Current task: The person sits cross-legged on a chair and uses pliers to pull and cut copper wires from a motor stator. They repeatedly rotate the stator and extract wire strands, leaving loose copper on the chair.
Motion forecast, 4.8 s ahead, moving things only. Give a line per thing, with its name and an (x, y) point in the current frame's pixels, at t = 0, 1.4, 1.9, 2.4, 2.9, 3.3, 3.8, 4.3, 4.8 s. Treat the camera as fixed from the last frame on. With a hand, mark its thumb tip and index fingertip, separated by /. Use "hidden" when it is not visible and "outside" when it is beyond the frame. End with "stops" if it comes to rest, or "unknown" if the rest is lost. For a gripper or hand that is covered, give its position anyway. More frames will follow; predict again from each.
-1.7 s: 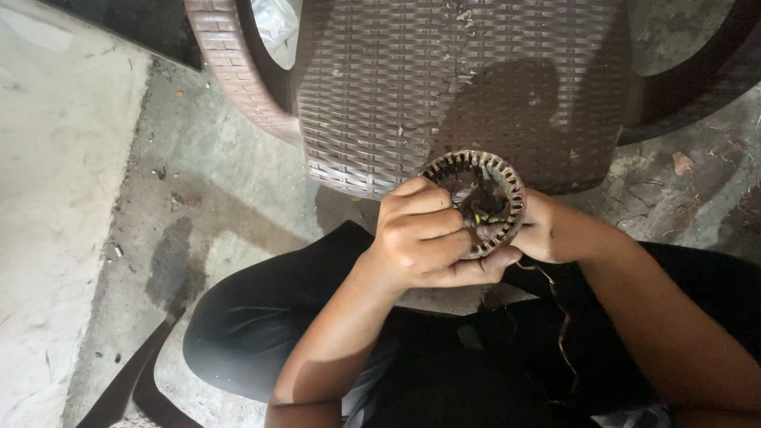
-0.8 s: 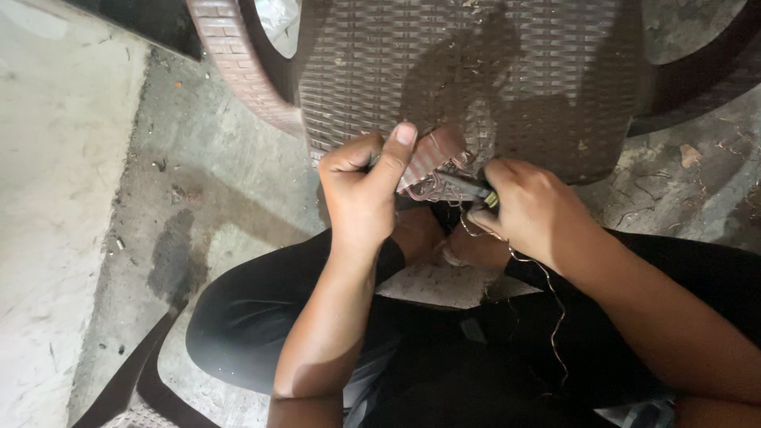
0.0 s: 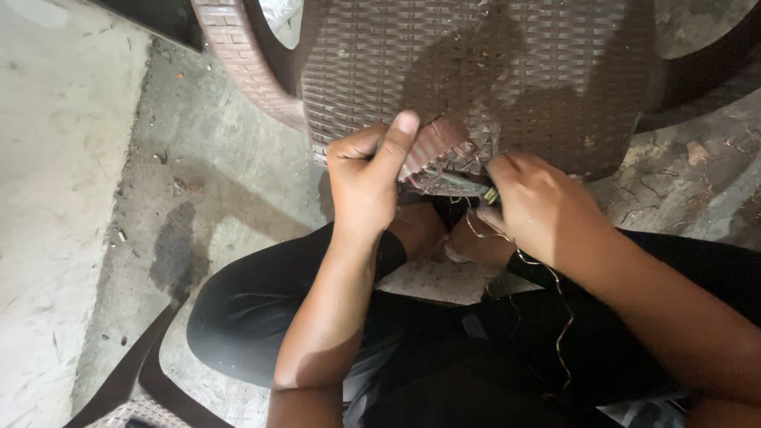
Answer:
reddish motor stator with copper windings: (433, 152) (434, 154) (474, 185) (455, 187) (453, 190) (448, 186) (458, 186) stops
needle-nose pliers with yellow-black handles: (480, 189) (530, 221) (524, 243) (575, 229) (571, 229) (561, 232) (553, 230) (532, 224) (530, 223)
left hand: (408, 121)/(399, 173) (382, 131)/(393, 181) (435, 166)/(410, 212) (376, 174)/(410, 224) (364, 173)/(395, 237) (364, 167)/(402, 227) (391, 154)/(418, 214) (412, 141)/(435, 198) (403, 133)/(429, 191)
right hand: (487, 212)/(504, 183) (524, 252)/(531, 223) (513, 270)/(529, 236) (559, 260)/(553, 202) (556, 263)/(558, 207) (560, 259)/(565, 199) (569, 251)/(565, 192) (564, 240)/(557, 191) (564, 240)/(551, 188)

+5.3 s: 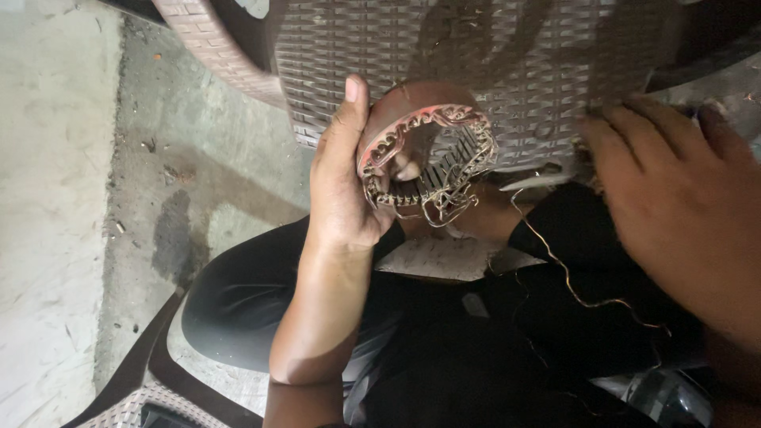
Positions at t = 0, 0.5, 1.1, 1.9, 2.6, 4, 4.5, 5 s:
reddish motor stator with copper windings: (426, 147) (415, 142) (418, 141) (421, 123) (419, 122) (400, 141) (403, 141) (433, 151)
needle-nose pliers with yellow-black handles: (568, 172) (537, 171) (555, 165) (502, 219) (487, 230) (509, 214) (588, 181) (522, 180)
left hand: (342, 81)/(397, 120) (334, 83)/(390, 112) (351, 75)/(394, 102) (342, 92)/(390, 92) (341, 105)/(386, 133) (298, 96)/(360, 142) (295, 99)/(368, 142) (337, 120)/(412, 124)
right hand: (597, 182)/(597, 118) (570, 170)/(582, 141) (595, 162)/(598, 123) (547, 227)/(527, 185) (508, 245)/(500, 192) (520, 240)/(500, 181) (596, 215)/(609, 142) (540, 215)/(545, 153)

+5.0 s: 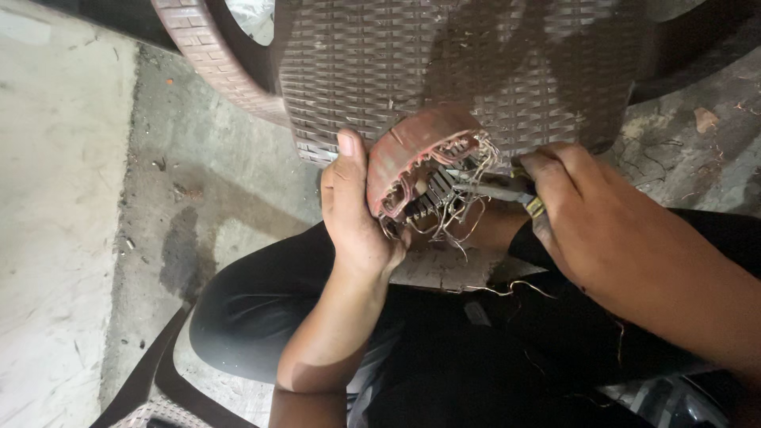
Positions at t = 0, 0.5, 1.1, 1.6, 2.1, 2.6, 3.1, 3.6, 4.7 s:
reddish motor stator with copper windings: (428, 163) (424, 163) (419, 151) (411, 150) (411, 157) (420, 161) (407, 148) (415, 153) (440, 153)
needle-nose pliers with yellow-black handles: (516, 189) (524, 195) (526, 197) (517, 207) (514, 202) (526, 196) (520, 186) (519, 181) (539, 186)
left hand: (337, 136)/(407, 138) (338, 140)/(364, 193) (337, 129)/(368, 182) (320, 110)/(363, 121) (324, 125)/(383, 135) (339, 130)/(390, 143) (331, 114)/(383, 116) (339, 116)/(382, 129) (426, 162)/(390, 198)
right hand: (534, 222)/(537, 163) (525, 227)/(562, 192) (520, 233)/(554, 202) (503, 230)/(523, 204) (494, 224)/(521, 184) (509, 220)/(516, 181) (510, 206)/(524, 155) (500, 203)/(519, 167) (545, 203)/(555, 161)

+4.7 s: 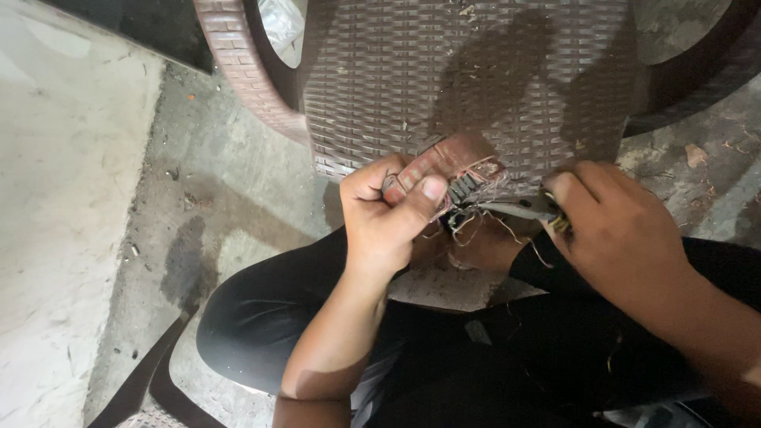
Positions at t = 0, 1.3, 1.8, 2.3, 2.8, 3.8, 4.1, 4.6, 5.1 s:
reddish motor stator with copper windings: (449, 172) (457, 181) (456, 185) (458, 185) (453, 178) (415, 141) (442, 164) (472, 193) (482, 196)
needle-nose pliers with yellow-black handles: (541, 208) (526, 221) (521, 207) (524, 202) (522, 199) (474, 223) (472, 204) (463, 180) (474, 180)
left hand: (436, 179)/(401, 212) (436, 181)/(402, 217) (415, 161)/(419, 203) (420, 149)/(427, 190) (409, 138)/(427, 164) (349, 166)/(387, 120) (367, 182)/(406, 128) (388, 200)/(441, 230) (395, 196)/(451, 228)
right hand: (546, 225)/(557, 185) (528, 261)/(504, 242) (520, 240)/(510, 234) (512, 231)/(539, 198) (516, 234)/(539, 191) (475, 247)/(460, 225) (459, 215)/(456, 189) (444, 235)/(432, 207) (482, 207)/(443, 190)

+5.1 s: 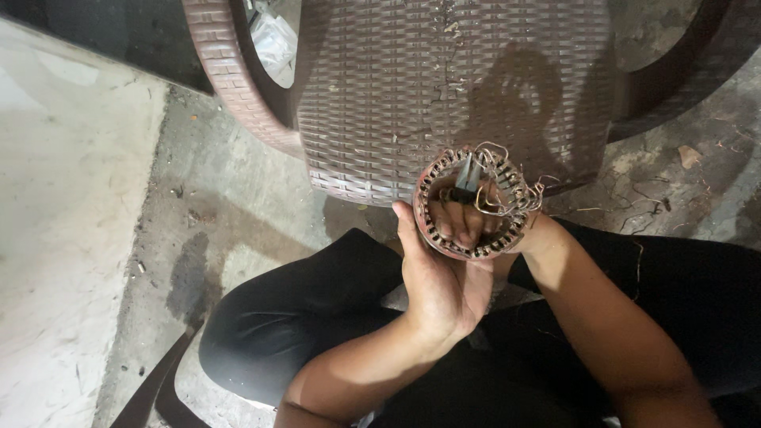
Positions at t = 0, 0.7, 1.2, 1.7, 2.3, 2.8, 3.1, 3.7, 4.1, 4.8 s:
reddish motor stator with copper windings: (472, 203) (475, 222) (474, 228) (480, 230) (455, 208) (467, 225) (466, 222) (451, 207) (461, 214) (454, 204)
needle-nose pliers with yellow-black handles: (466, 188) (490, 191) (495, 204) (501, 176) (470, 189) (494, 206) (494, 168) (465, 187) (486, 195) (471, 183)
left hand: (388, 206)/(443, 236) (399, 191)/(426, 245) (396, 187)/(414, 245) (413, 182)/(425, 238) (372, 176)/(400, 232) (388, 177)/(404, 238) (394, 177)/(408, 239) (371, 171)/(397, 228) (382, 175)/(413, 226) (373, 169)/(406, 219)
right hand: (474, 214)/(436, 199) (475, 176)/(458, 179) (448, 188)/(463, 180) (467, 172)/(480, 160) (458, 182)/(434, 186) (443, 192)/(463, 181) (462, 172)/(479, 165) (458, 162)/(432, 185) (456, 183)/(464, 179) (461, 164)/(435, 161)

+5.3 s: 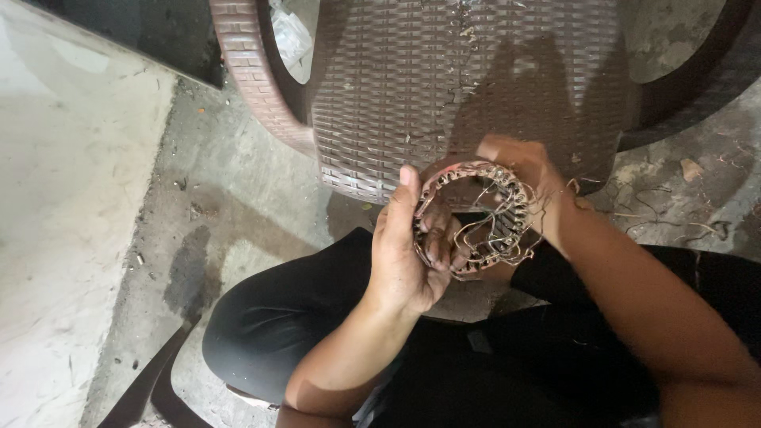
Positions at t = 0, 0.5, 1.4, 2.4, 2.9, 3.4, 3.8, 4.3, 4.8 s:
needle-nose pliers with yellow-black handles: (499, 196) (493, 188) (490, 187) (491, 188) (500, 199) (488, 191) (488, 188) (488, 188) (473, 184)
left hand: (397, 172)/(417, 229) (402, 161)/(426, 217) (410, 168)/(438, 213) (412, 167)/(463, 182) (436, 172)/(448, 227) (436, 169)/(452, 212) (432, 171)/(462, 201) (438, 168)/(472, 188) (411, 165)/(464, 169)
right hand: (463, 182)/(471, 182) (486, 156)/(465, 166) (497, 183)/(501, 157) (479, 181)/(455, 186) (486, 195)/(490, 175) (489, 197)/(484, 180) (485, 198)/(474, 177) (480, 200)/(466, 177) (469, 208)/(454, 193)

